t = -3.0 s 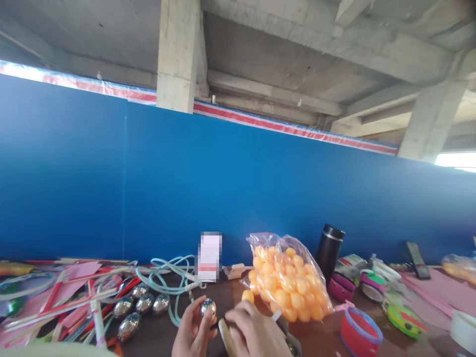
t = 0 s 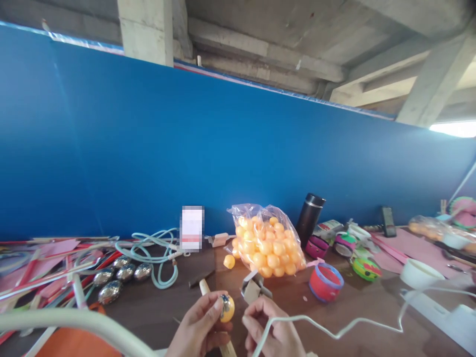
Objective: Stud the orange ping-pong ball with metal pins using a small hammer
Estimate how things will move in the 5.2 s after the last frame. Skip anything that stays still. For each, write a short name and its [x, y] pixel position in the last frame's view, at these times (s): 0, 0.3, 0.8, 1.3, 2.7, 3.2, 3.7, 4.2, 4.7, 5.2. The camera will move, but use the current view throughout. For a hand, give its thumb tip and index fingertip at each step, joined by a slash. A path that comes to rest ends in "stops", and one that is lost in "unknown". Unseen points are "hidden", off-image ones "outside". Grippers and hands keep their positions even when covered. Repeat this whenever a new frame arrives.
orange ping-pong ball partly studded with metal pins: [226, 307] [227, 311] [228, 313] [230, 314] [232, 318] [232, 321] [233, 324] [232, 326] [233, 328] [233, 331]
left hand: [225, 300]/[226, 295] [225, 302]/[228, 299] [225, 304]/[230, 300] [227, 314]/[231, 299] [229, 319]/[235, 302] [229, 323]/[236, 304] [230, 324]/[238, 305] [230, 325]/[239, 306] [231, 326]/[240, 309] [231, 328]/[241, 310]
right hand: [245, 314]/[249, 320] [239, 323]/[242, 332] [243, 316]/[245, 328] [242, 317]/[243, 320] [243, 317]/[244, 321] [244, 321]/[245, 326] [244, 322]/[244, 327] [244, 323]/[246, 330] [242, 328]/[246, 331] [242, 329]/[248, 329]

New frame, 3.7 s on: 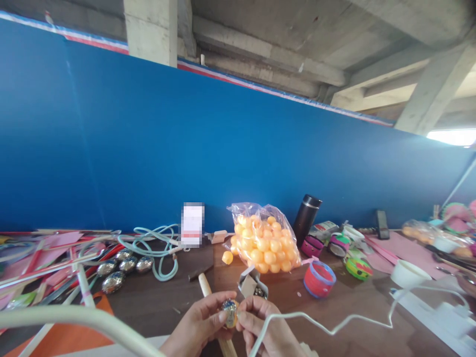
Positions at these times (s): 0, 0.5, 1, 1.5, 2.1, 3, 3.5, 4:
left hand: [227, 313]/[235, 297] [228, 314]/[236, 297] [229, 314]/[237, 300] [229, 316]/[238, 301] [229, 317]/[237, 306] [227, 312]/[238, 298] [228, 320]/[233, 292] [231, 326]/[231, 301]
right hand: [240, 310]/[241, 316] [240, 312]/[242, 318] [239, 316]/[243, 319] [239, 317]/[244, 318] [237, 320]/[243, 323] [244, 309]/[248, 315] [233, 319]/[239, 304] [236, 327]/[234, 306]

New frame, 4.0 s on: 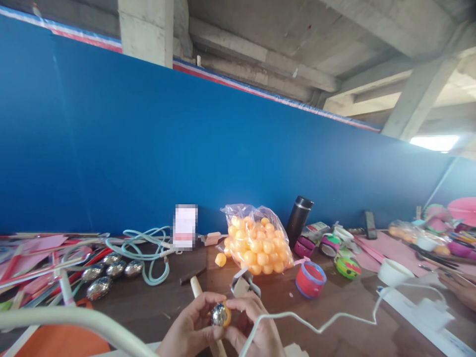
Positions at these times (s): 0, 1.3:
left hand: [222, 330]/[223, 304] [219, 318]/[224, 304]

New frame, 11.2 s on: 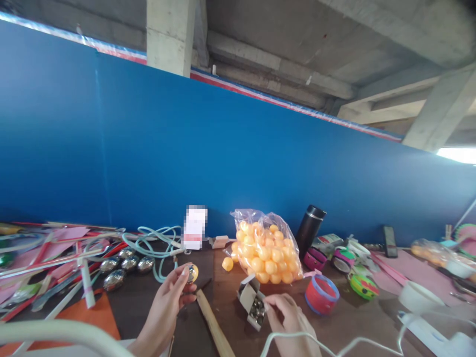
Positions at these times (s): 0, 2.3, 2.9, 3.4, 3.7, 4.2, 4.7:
orange ping-pong ball partly studded with metal pins: [191, 273] hidden [226, 313] [228, 316] [230, 319] stops
right hand: [266, 306]/[265, 307] [253, 300]/[255, 308] [244, 311]/[244, 309] [236, 322]/[235, 325] [237, 319]/[239, 323] [238, 318]/[240, 328] [237, 319]/[240, 327]

